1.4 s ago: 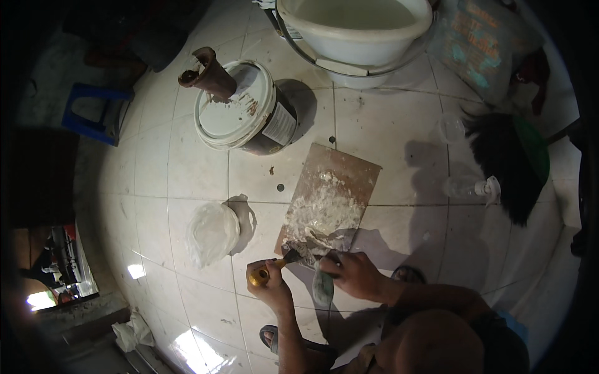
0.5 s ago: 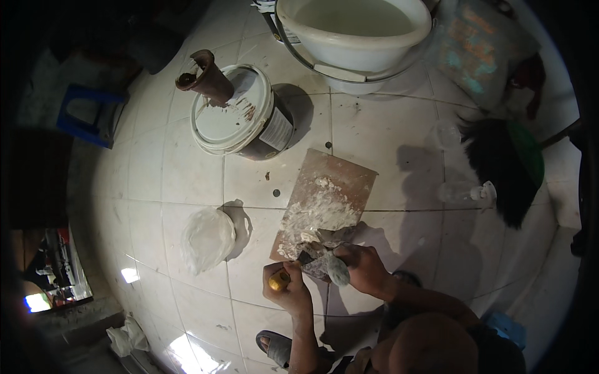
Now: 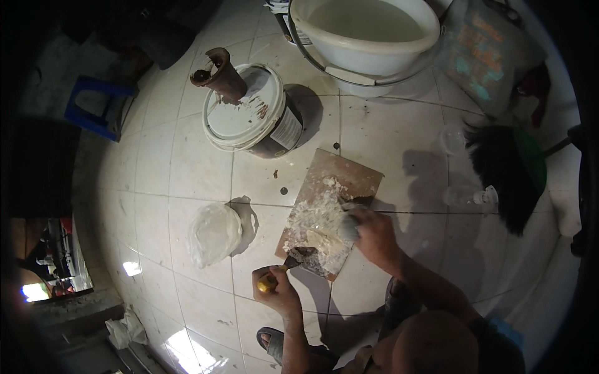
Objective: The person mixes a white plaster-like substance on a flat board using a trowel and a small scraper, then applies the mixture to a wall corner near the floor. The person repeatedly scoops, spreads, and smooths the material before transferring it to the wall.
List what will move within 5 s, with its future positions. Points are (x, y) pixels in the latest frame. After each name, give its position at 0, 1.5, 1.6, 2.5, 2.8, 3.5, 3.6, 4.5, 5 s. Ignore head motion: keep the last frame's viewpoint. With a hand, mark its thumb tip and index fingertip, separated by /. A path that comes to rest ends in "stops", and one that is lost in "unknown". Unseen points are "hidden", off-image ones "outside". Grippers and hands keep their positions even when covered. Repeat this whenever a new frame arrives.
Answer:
small scraper with yellow handle: (283, 268) (293, 267) (294, 265) (283, 268) (284, 266) (283, 264) (284, 264) (281, 262) (269, 267)
wide trowel with pale green handle: (350, 220) (351, 211) (348, 211) (313, 233) (346, 219) (353, 252) (339, 262) (342, 252) (343, 216)
right hand: (345, 231)/(344, 222) (348, 220)/(347, 210) (349, 220)/(346, 211) (317, 228)/(311, 221) (345, 227)/(338, 220) (341, 264)/(348, 257) (341, 267)/(347, 258) (339, 268)/(334, 259) (353, 224)/(334, 216)

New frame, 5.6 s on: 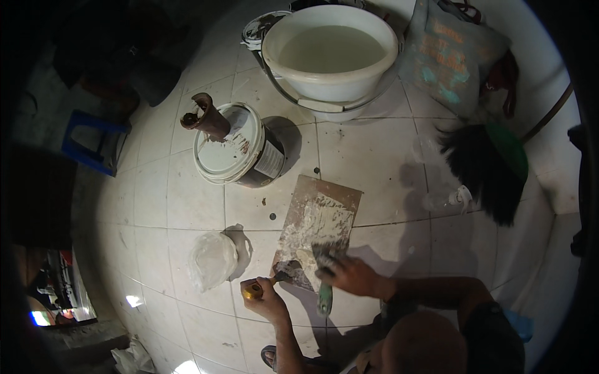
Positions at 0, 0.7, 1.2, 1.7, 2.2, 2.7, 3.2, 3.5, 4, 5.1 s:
small scraper with yellow handle: (271, 281) (269, 281) (257, 284) (275, 259) (246, 267) (254, 273) (257, 283) (265, 285) (261, 289) (277, 287)
wide trowel with pale green handle: (328, 271) (322, 232) (356, 207) (355, 227) (301, 253) (297, 257) (351, 186) (351, 187) (307, 258) (322, 253)
left hand: (258, 278)/(261, 283) (260, 277)/(263, 281) (246, 280)/(248, 284) (267, 255)/(267, 260) (240, 262)/(239, 265) (250, 267)/(249, 271) (244, 280)/(244, 282) (247, 286)/(248, 286) (250, 287)/(252, 291) (272, 282)/(274, 286)
right hand: (328, 273)/(319, 268) (327, 244)/(316, 235) (347, 221)/(347, 209) (344, 237)/(343, 226) (320, 264)/(325, 252) (320, 264)/(319, 254) (340, 196)/(344, 186) (342, 195)/(346, 189) (310, 249)/(296, 250) (327, 256)/(313, 250)

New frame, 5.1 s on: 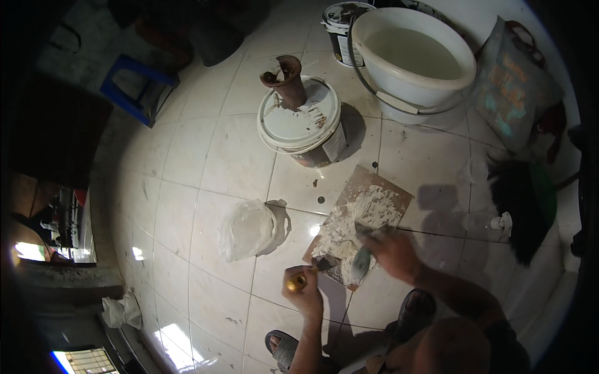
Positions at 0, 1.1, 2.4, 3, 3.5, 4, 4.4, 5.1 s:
small scraper with yellow handle: (310, 272) (323, 269) (353, 252) (349, 239) (321, 245) (386, 257) (394, 259) (403, 262)
wide trowel with pale green handle: (365, 248) (369, 253) (401, 222) (401, 211) (414, 216) (406, 246) (411, 273) (388, 246)
left hand: (306, 267)/(308, 271) (320, 262)/(319, 267) (350, 245)/(348, 247) (350, 231)/(349, 233) (324, 244)/(318, 241) (388, 274)/(391, 266) (403, 280)/(402, 265) (407, 271)/(393, 269)
right hand: (369, 252)/(358, 242) (372, 260)/(364, 244) (390, 222)/(397, 219) (388, 216)/(393, 213) (406, 217)/(404, 215) (448, 244)/(415, 242) (411, 281)/(421, 261) (412, 267)/(402, 272)

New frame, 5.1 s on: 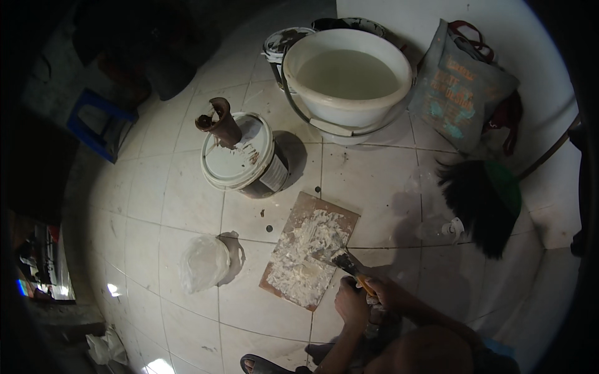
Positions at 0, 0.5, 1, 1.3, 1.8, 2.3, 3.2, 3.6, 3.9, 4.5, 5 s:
small scraper with yellow handle: (358, 276) (350, 266) (361, 231) (338, 268) (344, 249) (351, 199) (408, 220) (420, 152) (243, 143) (124, 320) (156, 311)
wide trowel with pale green handle: (343, 263) (342, 274) (306, 283) (263, 289) (256, 256) (272, 296) (261, 305) (254, 304) (166, 345) outside outside
flat brown mixing board with plaster: (311, 251) (311, 251) (311, 251) (311, 251) (311, 251) (318, 251) (328, 277) (339, 242) (201, 279) (144, 358) (175, 350)
left hand: (365, 284)/(351, 283) (364, 291)/(356, 291) (322, 310)/(318, 308) (267, 318)/(264, 316) (249, 284)/(249, 278) (290, 300)/(290, 300) (281, 313)/(277, 306) (274, 307)/(274, 305) (173, 348)/(180, 343) outside outside
right hand: (367, 279)/(359, 285) (360, 274)/(357, 272) (372, 234)/(371, 232) (352, 274)/(344, 256) (353, 261)/(351, 244) (350, 216)/(357, 202) (390, 240)/(394, 231) (400, 190)/(410, 175) (230, 205)/(250, 178) (132, 333)/(133, 329) (163, 325)/(167, 319)

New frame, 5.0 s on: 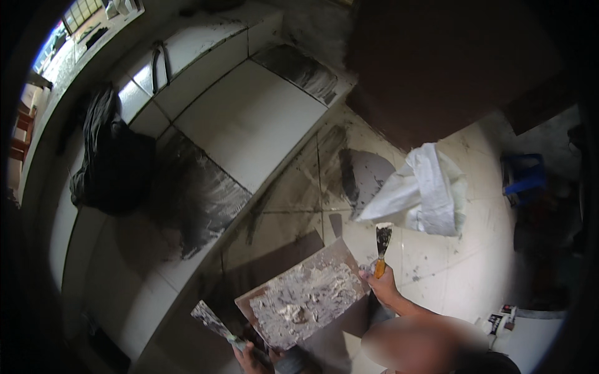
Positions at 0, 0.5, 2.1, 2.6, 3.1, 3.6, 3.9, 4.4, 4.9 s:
small scraper with yellow handle: (381, 256) (342, 237) (438, 224) (417, 218) (415, 231) (406, 225) (396, 222) (409, 212) (403, 226)
wide trowel with pale green handle: (222, 330) hidden (345, 174) (331, 184) (355, 185) (359, 185) (352, 187) (352, 191) (355, 186)
flat brown mixing board with plaster: (304, 297) (290, 276) (393, 202) stops
white woven sack: (421, 194) (421, 194) (475, 261) stops
left hand: (246, 340)/(243, 329) (242, 320)/(241, 315) (346, 192)/(343, 185) (327, 196)/(327, 188) (354, 182)/(342, 182) (359, 182)/(344, 183) (348, 184)/(334, 187) (348, 189)/(336, 192) (350, 183)/(339, 183)
right hand: (360, 273)/(368, 272) (334, 253)/(343, 247) (445, 234)/(448, 231) (419, 227)/(416, 226) (418, 233)/(417, 236) (408, 228)/(408, 231) (402, 227)/(399, 227) (411, 228)/(411, 218) (400, 241)/(399, 234)

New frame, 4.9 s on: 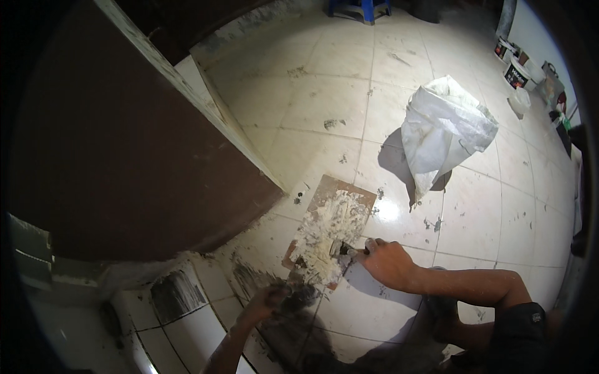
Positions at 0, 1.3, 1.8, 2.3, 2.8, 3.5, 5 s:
small scraper with yellow handle: (354, 251) (353, 247) (356, 238) (360, 230) (250, 300) (229, 270) (226, 276)
wide trowel with pale green handle: (294, 280) (300, 267) (300, 263) (297, 261) (174, 304) (178, 308) (177, 308)
left hand: (287, 292)/(287, 293) (286, 277)/(288, 286) (288, 271)/(287, 282) (283, 275)/(286, 271) (189, 314)/(192, 310) (206, 323)/(187, 320) (212, 325)/(190, 322)
right hand: (367, 264)/(361, 257) (359, 243)/(362, 251) (361, 237)/(364, 239) (366, 228)/(369, 230) (250, 287)/(251, 286) (235, 285)/(231, 273) (235, 288)/(228, 274)

